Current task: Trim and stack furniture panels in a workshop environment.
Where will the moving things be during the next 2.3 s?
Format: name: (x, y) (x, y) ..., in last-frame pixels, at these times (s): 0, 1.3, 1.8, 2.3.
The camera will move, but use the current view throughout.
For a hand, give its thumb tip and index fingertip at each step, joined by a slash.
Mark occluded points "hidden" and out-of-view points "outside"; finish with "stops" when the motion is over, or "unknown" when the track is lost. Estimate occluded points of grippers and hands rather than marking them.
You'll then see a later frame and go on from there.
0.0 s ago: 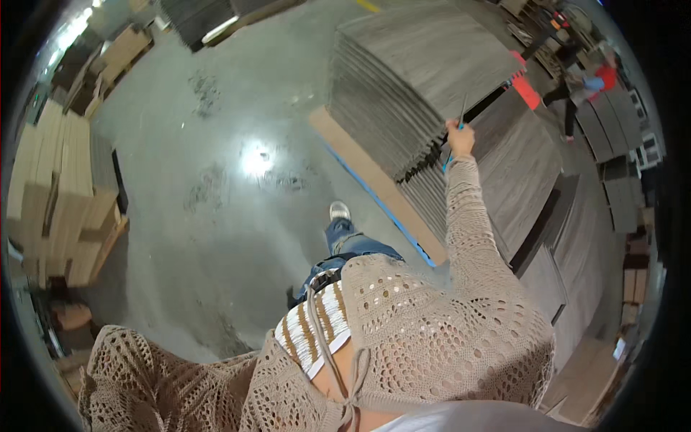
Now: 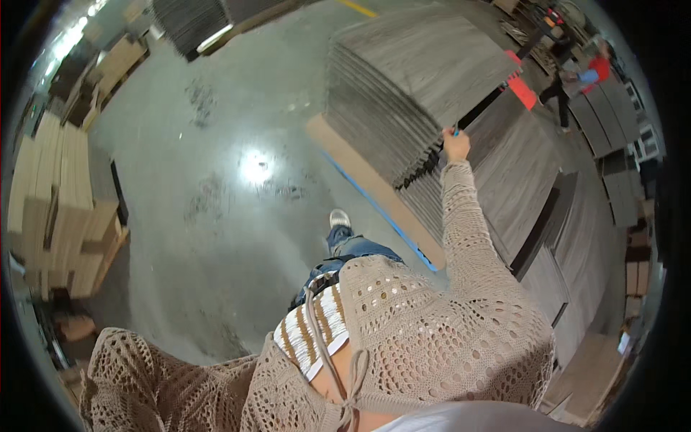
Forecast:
grey wood-grain panel: (423, 63) (476, 109) (463, 124) (432, 135)
blue-handled trimming knife: (455, 132) (437, 242) (439, 238) (533, 206)
left hand: (194, 331)/(190, 335) (258, 86)/(260, 76) (377, 184)/(373, 182) (267, 194)/(272, 196)
right hand: (450, 129)/(458, 133) (426, 239)/(432, 242) (429, 238)/(438, 238) (519, 201)/(526, 208)

